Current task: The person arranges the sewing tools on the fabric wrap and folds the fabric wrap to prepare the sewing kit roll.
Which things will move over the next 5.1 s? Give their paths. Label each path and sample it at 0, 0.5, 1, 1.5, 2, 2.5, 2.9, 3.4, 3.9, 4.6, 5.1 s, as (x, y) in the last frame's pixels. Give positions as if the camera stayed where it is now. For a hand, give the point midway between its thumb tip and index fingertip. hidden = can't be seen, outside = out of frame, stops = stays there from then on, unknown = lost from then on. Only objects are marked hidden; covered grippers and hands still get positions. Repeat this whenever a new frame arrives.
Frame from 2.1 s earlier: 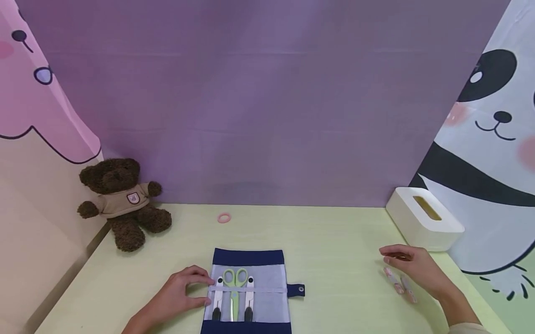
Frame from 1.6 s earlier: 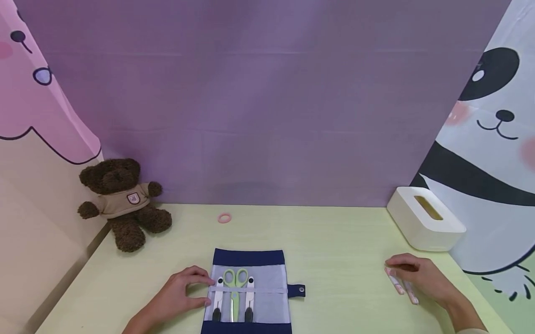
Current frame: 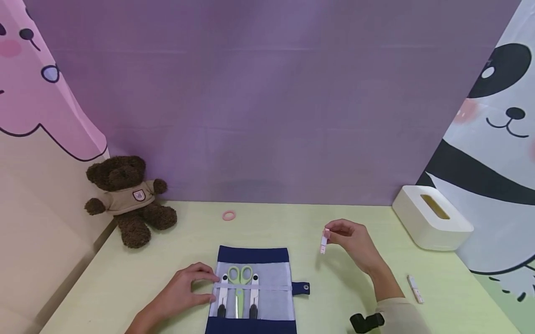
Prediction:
small pink and white stick: (324, 241) (290, 252) (268, 269) (267, 272) (267, 272) (268, 272) (268, 272) (268, 272) (267, 272) (266, 277) (265, 281)
left hand: (232, 285) (231, 285) (232, 285) (233, 278) (271, 282) (276, 283) (276, 284) (276, 282) stops
right hand: (333, 229) (300, 239) (278, 254) (277, 259) (276, 258) (276, 257) (277, 258) (277, 258) (276, 258) (274, 263) (274, 266)

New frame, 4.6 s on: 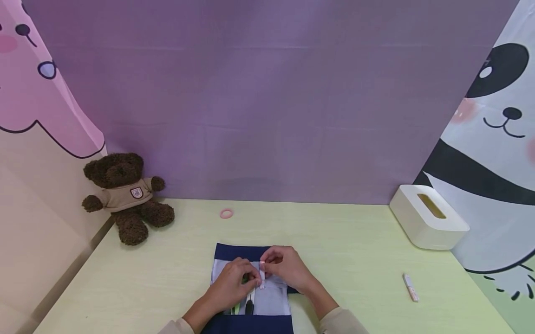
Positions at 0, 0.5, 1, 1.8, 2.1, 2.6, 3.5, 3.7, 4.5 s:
small pink and white stick: (262, 275) (262, 278) (261, 282) (260, 282) (261, 283) (263, 283) (262, 287) stops
right hand: (270, 261) (270, 263) (271, 266) (271, 267) (272, 267) (273, 267) (272, 270) (272, 270) (313, 254)

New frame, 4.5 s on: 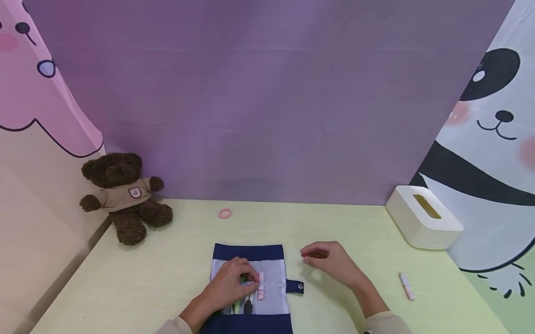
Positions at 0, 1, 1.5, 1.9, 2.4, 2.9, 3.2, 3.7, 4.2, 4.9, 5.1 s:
small pink and white stick: (407, 286) (407, 286) (407, 286) (407, 286) (403, 282) (356, 266) (321, 256) (284, 261) (281, 269) stops
left hand: (270, 279) (278, 279) (286, 281) stops
right hand: (312, 253) (408, 265) (404, 268) (404, 270) (403, 264) (362, 250) (329, 242) (292, 246) (287, 254) stops

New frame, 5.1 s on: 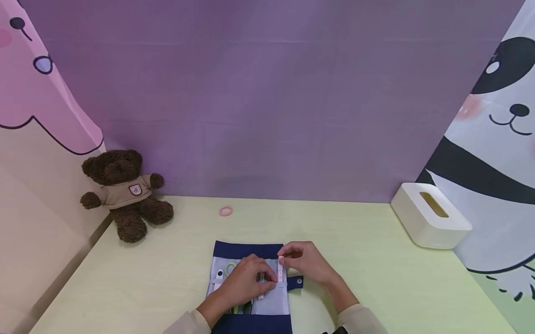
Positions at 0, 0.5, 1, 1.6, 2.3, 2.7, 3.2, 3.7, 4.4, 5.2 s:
small pink and white stick: (280, 269) (280, 270) (279, 273) (279, 280) stops
left hand: (288, 278) (288, 280) (286, 276) (285, 276) (285, 276) (285, 276) (285, 277) (259, 251) (232, 244) (229, 246)
right hand: (288, 255) (289, 255) (287, 257) (286, 263) (286, 267) (287, 268) (286, 269) (296, 264) (300, 304) (296, 318)

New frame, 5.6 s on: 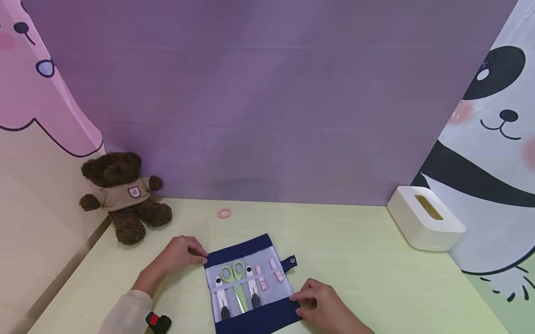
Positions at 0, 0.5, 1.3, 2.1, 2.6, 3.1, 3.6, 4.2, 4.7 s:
navy fabric tool wrap: (248, 281) (254, 277) (254, 278) (265, 280) (267, 277) (268, 277) (268, 277) (268, 274) (267, 270)
small pink and white stick: (261, 277) (265, 266) (264, 265) (267, 262) stops
small pink and white stick: (276, 270) (275, 254) (273, 252) (265, 247) stops
left hand: (221, 254) (219, 267) (222, 267) (234, 300) (238, 301) (263, 303) (267, 304) (266, 304) (266, 288)
right hand: (301, 301) (311, 271) (311, 280) (309, 252) (308, 250) (302, 283) (295, 304) (296, 297) (297, 289)

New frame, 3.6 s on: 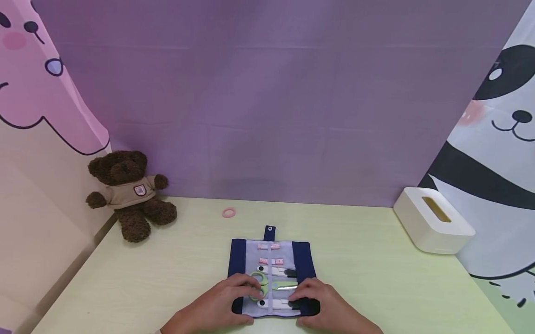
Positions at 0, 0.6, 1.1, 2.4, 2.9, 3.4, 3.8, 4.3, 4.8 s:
left hand: (271, 305) (270, 305) (270, 288) (270, 281) (266, 290) (265, 287) (265, 287) (264, 285) (266, 282)
right hand: (299, 305) (300, 298) (301, 290) (302, 276) (302, 275) (311, 269) (301, 280) stops

